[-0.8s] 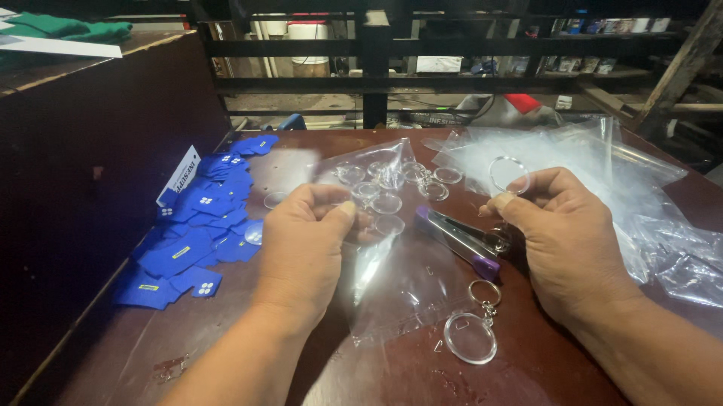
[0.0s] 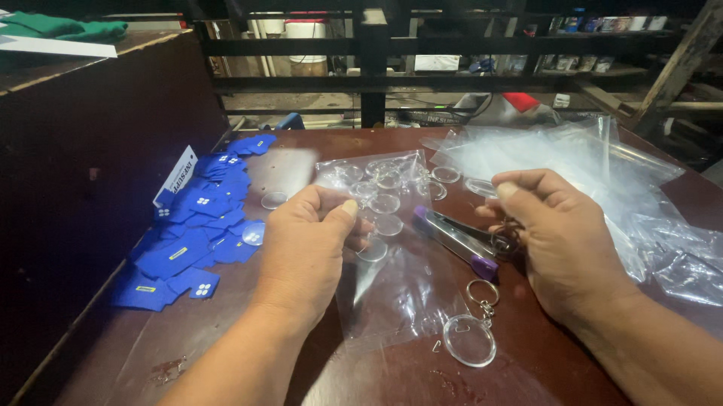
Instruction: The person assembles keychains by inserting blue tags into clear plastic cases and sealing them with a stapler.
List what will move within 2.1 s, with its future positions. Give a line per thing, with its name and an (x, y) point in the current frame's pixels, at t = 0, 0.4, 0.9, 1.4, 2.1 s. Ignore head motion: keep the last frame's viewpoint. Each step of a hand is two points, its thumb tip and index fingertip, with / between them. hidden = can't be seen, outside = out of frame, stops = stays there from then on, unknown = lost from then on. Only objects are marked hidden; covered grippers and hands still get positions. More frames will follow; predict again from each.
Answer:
clear plastic bag: (386, 248) (383, 250) (384, 247) (386, 254) (401, 266)
clear round keychain case: (483, 188) (490, 191) (444, 209) (464, 190) (450, 193)
clear round keychain case with ring: (470, 335) (470, 335) (470, 335) (470, 335) (482, 349)
purple and metal stapler: (455, 241) (455, 241) (455, 241) (460, 230) (443, 219)
left hand: (351, 207)/(357, 210) (345, 199)/(355, 211) (342, 204)/(349, 203) (349, 207)/(356, 211) (375, 223)/(379, 215)
right hand: (505, 188)/(497, 183) (496, 198)/(507, 187) (454, 247)/(436, 222) (473, 217)/(457, 201) (443, 223)/(443, 196)

